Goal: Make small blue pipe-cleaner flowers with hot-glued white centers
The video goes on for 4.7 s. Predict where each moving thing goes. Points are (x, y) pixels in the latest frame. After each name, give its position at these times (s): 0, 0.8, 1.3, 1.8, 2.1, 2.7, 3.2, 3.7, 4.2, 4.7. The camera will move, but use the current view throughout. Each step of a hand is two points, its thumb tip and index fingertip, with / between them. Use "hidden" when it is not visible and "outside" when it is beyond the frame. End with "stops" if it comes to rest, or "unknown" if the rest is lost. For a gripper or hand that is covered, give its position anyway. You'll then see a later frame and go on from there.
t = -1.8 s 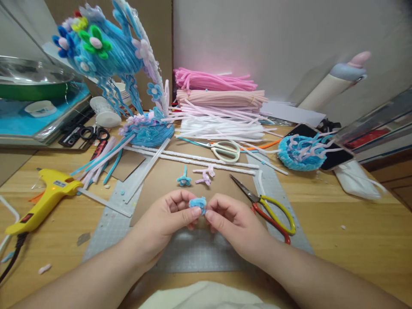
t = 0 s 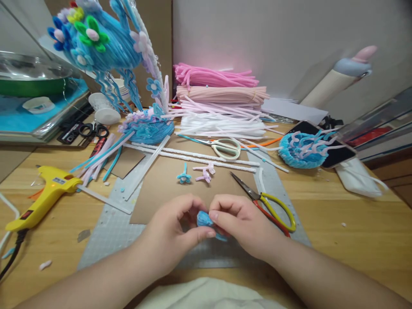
light blue pipe-cleaner flower piece: (205, 220) (204, 226) (202, 226) (204, 217) (202, 209) (198, 219) (198, 230) (196, 234) (199, 217) (203, 223)
left hand: (215, 230)/(209, 220) (214, 234)/(213, 230) (214, 233)/(209, 234) (214, 222)/(202, 217) (204, 205)/(189, 199) (216, 226)/(208, 228) (209, 231)/(201, 237) (208, 235)/(199, 241) (211, 226)/(200, 216) (219, 239)/(205, 223)
right hand: (207, 216)/(217, 227) (210, 215)/(216, 226) (211, 223)/(218, 230) (208, 201)/(209, 218) (208, 218)/(204, 208) (219, 205)/(216, 216) (217, 217)/(220, 226) (219, 219)/(221, 230) (226, 213)/(223, 227) (214, 225)/(202, 220)

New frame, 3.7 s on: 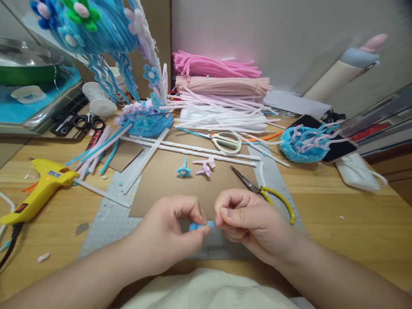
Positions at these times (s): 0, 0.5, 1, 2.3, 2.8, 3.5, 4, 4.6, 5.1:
light blue pipe-cleaner flower piece: (196, 227) (200, 210) (203, 216) (207, 210) (203, 209) (204, 210) (199, 209) (200, 206) (202, 207)
left hand: (209, 227)/(199, 233) (212, 219)/(201, 209) (219, 232)/(205, 215) (209, 213)/(212, 213) (203, 212)/(207, 206) (202, 214)/(201, 217) (205, 211)/(203, 218) (203, 209)/(202, 223) (197, 210)/(197, 222)
right hand: (221, 211)/(222, 223) (228, 205)/(224, 219) (215, 218)/(203, 213) (209, 207)/(212, 217) (206, 207)/(215, 218) (211, 211)/(208, 218) (214, 211)/(205, 214) (212, 212)/(206, 214) (206, 210)/(204, 217)

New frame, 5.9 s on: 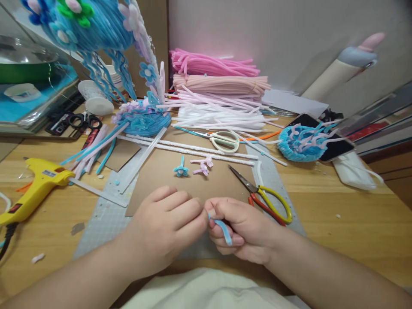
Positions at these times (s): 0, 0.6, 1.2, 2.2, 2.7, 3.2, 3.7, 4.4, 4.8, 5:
light blue pipe-cleaner flower piece: (218, 223) (195, 222) (212, 225) (201, 216) (199, 209) (203, 215) (201, 202) (205, 201) (203, 205) (203, 205)
left hand: (197, 220)/(202, 223) (204, 210)/(197, 231) (193, 217)/(199, 229) (207, 204)/(193, 224) (207, 209)/(200, 226) (198, 216)/(198, 230) (205, 209)/(203, 209) (192, 212)/(207, 209) (199, 214)/(203, 217) (203, 206)/(197, 211)
right hand: (208, 215)/(212, 218) (205, 227)/(208, 232) (207, 216)/(211, 219) (205, 215)/(208, 226) (206, 212)/(214, 230) (206, 217)/(219, 228) (208, 199)/(208, 219) (200, 212)/(205, 206) (205, 207)/(209, 210) (202, 207)/(205, 203)

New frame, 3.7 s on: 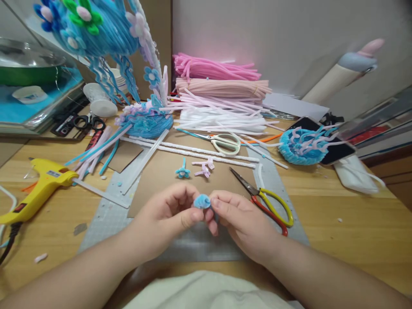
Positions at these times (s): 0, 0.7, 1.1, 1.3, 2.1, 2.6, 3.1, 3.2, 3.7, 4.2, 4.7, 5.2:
light blue pipe-cleaner flower piece: (203, 203) (207, 202) (205, 206) (206, 206) (206, 203) (205, 201) (206, 204) (206, 205) (203, 209) (203, 242) (198, 242) (198, 245)
left hand: (207, 210)/(205, 210) (194, 213)/(210, 210) (201, 215)/(205, 218) (205, 207)/(199, 212) (207, 207)/(202, 211) (205, 204)/(199, 206) (204, 204)/(201, 209) (206, 204)/(202, 210) (194, 210)/(197, 213) (199, 236)/(200, 239) (195, 211)/(197, 216) (195, 213)/(197, 218)
right hand: (210, 200)/(210, 220) (203, 213)/(207, 207) (207, 208)/(211, 211) (205, 208)/(207, 204) (208, 197)/(206, 192) (203, 206)/(205, 197) (208, 199)/(213, 204) (208, 200)/(209, 204) (204, 211)/(200, 210) (212, 240)/(206, 246) (213, 246)/(204, 251) (211, 247)/(206, 257)

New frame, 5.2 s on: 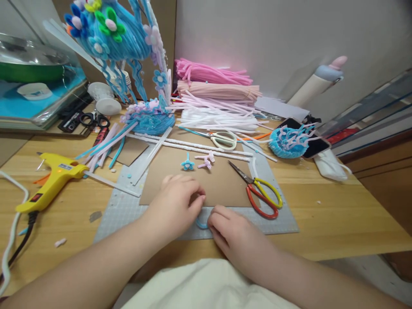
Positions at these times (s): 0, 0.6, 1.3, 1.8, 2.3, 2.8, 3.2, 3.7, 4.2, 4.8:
light blue pipe-cleaner flower piece: (204, 226) (205, 227) (206, 227) (214, 221) (209, 179) (209, 183) (212, 187) (212, 183) (210, 184) (212, 187)
left hand: (202, 196)/(203, 201) (205, 201)/(206, 205) (206, 201)/(206, 205) (205, 199)/(206, 204) (208, 184)/(216, 191) (206, 188)/(205, 191) (203, 193)/(214, 197) (205, 191)/(215, 191) (208, 190)/(209, 189) (216, 188)/(209, 192)
right hand: (216, 226)/(212, 235) (211, 235)/(211, 238) (212, 234)/(212, 239) (222, 228)/(216, 223) (214, 171)/(213, 174) (208, 185)/(211, 181) (214, 185)/(216, 182) (218, 180)/(220, 183) (211, 187)/(216, 189) (215, 187)/(216, 188)

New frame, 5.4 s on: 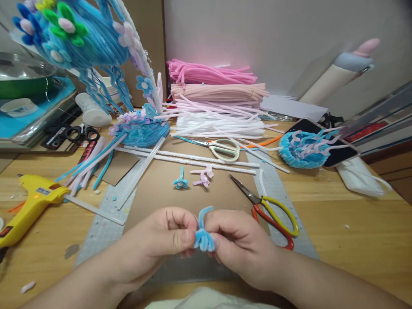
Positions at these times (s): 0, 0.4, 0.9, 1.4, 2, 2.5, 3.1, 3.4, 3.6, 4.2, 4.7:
light blue pipe-cleaner flower piece: (203, 239) (206, 222) (206, 225) (202, 223) (202, 228) (205, 226) (202, 218) (204, 217) (205, 222) (204, 218) (206, 229)
left hand: (200, 235)/(194, 244) (201, 225)/(199, 232) (203, 223)/(199, 237) (194, 221)/(201, 219) (197, 225)/(200, 227) (199, 222)/(201, 222) (198, 221)/(195, 218) (199, 220)/(198, 222) (201, 220)/(198, 227) (202, 220)/(196, 222) (205, 233)/(200, 242)
right hand: (204, 238)/(212, 259) (208, 224)/(210, 234) (206, 221)/(202, 230) (204, 223)/(202, 232) (208, 230)/(201, 233) (208, 227)/(204, 229) (196, 229)/(201, 218) (198, 227)/(205, 217) (196, 231)/(204, 222) (201, 226)/(204, 220) (202, 235)/(204, 220)

